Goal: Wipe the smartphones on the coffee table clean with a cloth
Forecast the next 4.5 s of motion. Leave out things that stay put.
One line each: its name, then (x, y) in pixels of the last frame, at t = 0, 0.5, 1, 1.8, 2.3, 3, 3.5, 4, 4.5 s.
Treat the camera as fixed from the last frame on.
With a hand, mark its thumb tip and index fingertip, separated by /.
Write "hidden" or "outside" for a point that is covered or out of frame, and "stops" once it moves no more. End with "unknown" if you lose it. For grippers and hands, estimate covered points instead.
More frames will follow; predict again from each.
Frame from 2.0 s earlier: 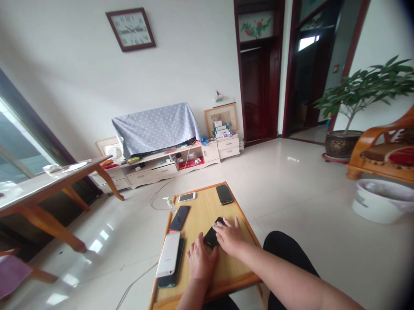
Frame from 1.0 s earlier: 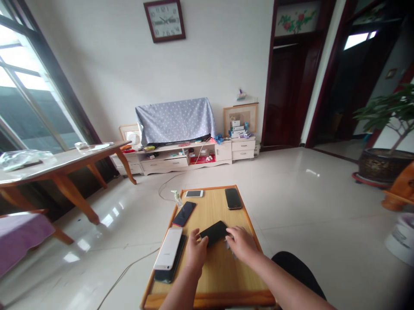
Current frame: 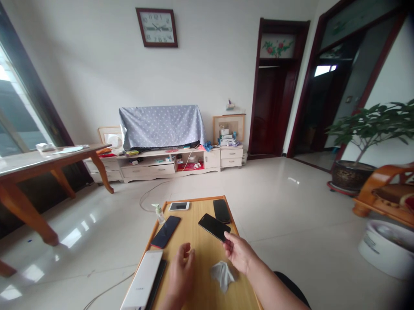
black smartphone: (214, 227) (222, 218) (221, 215) (219, 212) (219, 209) (221, 212) stops
small light grey cloth: (223, 275) (223, 275) (223, 275) (223, 275) (223, 275) (216, 282) (215, 290) (215, 291) (213, 278)
left hand: (193, 249)/(191, 246) (197, 258)/(196, 253) (197, 257)/(196, 253) (196, 257)/(196, 253) (195, 256)/(195, 253) (193, 258)/(194, 256) (185, 266)/(185, 259) (155, 263)/(151, 253) (162, 248)/(158, 240)
right hand: (225, 233)/(227, 238) (223, 224)/(226, 227) (224, 221)/(222, 227) (215, 220)/(223, 207) (215, 216)/(223, 205) (211, 258)/(210, 260) (212, 277)/(212, 282) (213, 280)/(212, 284) (214, 273)/(214, 278)

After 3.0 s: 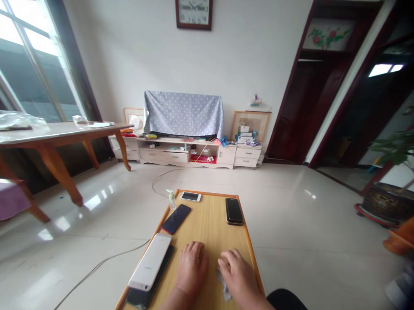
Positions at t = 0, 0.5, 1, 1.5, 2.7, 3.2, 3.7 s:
small light grey cloth: (225, 284) (223, 292) (223, 294) (221, 279) (227, 292) (229, 278) (216, 273)
red-backed smartphone with dark blue screen: (176, 219) (176, 219) (176, 219) (177, 219) (204, 263) (210, 269) (209, 267)
left hand: (205, 254)/(205, 252) (196, 261)/(197, 253) (167, 250)/(163, 238) (174, 235)/(170, 226) (207, 306)/(193, 274) outside/(195, 280) outside/(191, 280)
right hand: (223, 259)/(221, 260) (224, 280)/(222, 285) (225, 283)/(222, 287) (225, 275)/(224, 281) (235, 279)/(229, 275) (238, 286)/(234, 286) (227, 284)/(218, 284)

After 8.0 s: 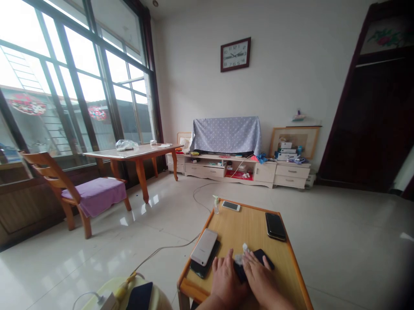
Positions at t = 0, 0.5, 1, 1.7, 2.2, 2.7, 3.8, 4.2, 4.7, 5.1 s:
small light grey cloth: (243, 255) (242, 259) (247, 261) (265, 260) (260, 262) (261, 261) (244, 252) (250, 264) (247, 254) (251, 253)
left hand: (245, 283)/(232, 252) (243, 276)/(234, 252) (243, 276)/(237, 251) (245, 280)/(238, 254) (244, 280)/(240, 256) (245, 278)/(240, 256) (241, 270)/(236, 248) (238, 277)/(234, 248) (245, 276)/(236, 249) (246, 277)/(237, 250)
right hand: (245, 264)/(240, 258) (243, 268)/(239, 260) (251, 271)/(246, 261) (262, 269)/(261, 262) (256, 272)/(253, 265) (256, 271)/(253, 265) (245, 263)/(237, 255) (251, 280)/(241, 271) (250, 264)/(244, 255) (252, 264)/(249, 254)

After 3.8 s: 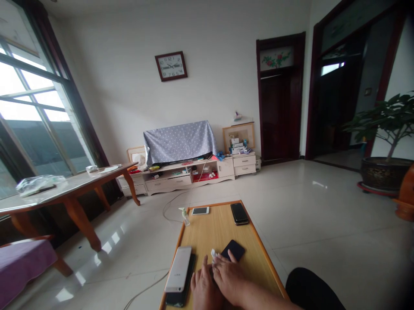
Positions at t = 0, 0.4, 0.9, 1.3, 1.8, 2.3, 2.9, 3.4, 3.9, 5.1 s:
small light grey cloth: (213, 257) (219, 268) (216, 258) (220, 254) (220, 252) (224, 251) (225, 261) (226, 264) (224, 264) (214, 262)
left hand: (214, 278)/(206, 257) (213, 286)/(205, 258) (219, 281)/(206, 258) (220, 282)/(208, 259) (220, 283)/(209, 260) (220, 283)/(209, 261) (223, 280)/(213, 259) (223, 281)/(213, 260) (221, 281)/(213, 261) (217, 282)/(212, 262)
right hand: (215, 269)/(208, 265) (222, 284)/(213, 279) (220, 267)/(214, 261) (222, 265)/(219, 256) (223, 263)/(218, 254) (225, 262)/(221, 254) (228, 274)/(225, 265) (230, 277)/(225, 269) (227, 276)/(223, 271) (216, 273)/(209, 268)

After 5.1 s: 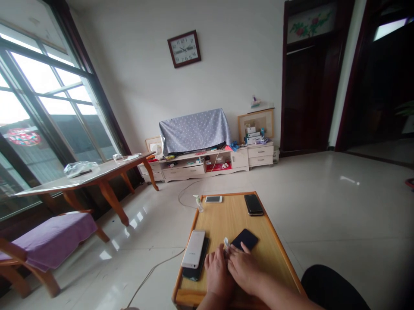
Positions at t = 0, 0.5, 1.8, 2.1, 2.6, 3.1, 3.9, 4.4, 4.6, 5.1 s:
small light grey cloth: (226, 247) (232, 244) (242, 234) (230, 249) (234, 252) (237, 253) (253, 237) (245, 247) (237, 252) (238, 249)
right hand: (228, 258)/(222, 252) (234, 254)/(231, 245) (238, 242)/(238, 237) (230, 260)/(226, 253) (235, 263)/(231, 258) (237, 267)/(233, 261) (253, 245)/(250, 239) (244, 258)/(241, 252) (240, 263)/(235, 257) (238, 258)/(234, 254)

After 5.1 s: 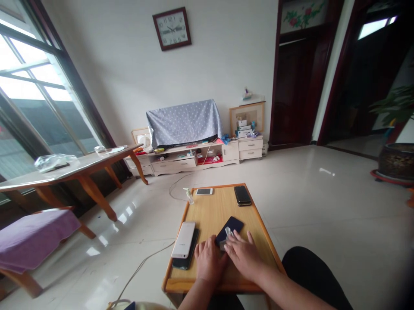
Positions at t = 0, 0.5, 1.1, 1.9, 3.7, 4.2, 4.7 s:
small light grey cloth: (226, 239) (216, 240) (219, 233) (233, 221) (226, 219) (227, 211) (231, 207)
red-backed smartphone with dark blue screen: (228, 234) (228, 234) (228, 233) (229, 235) hidden hidden (231, 215)
right hand: (226, 247)/(222, 243) (215, 252)/(211, 245) (221, 241)/(215, 237) (234, 232)/(230, 223) (231, 220)/(226, 219) (234, 210)/(229, 209) (237, 208)/(231, 206)

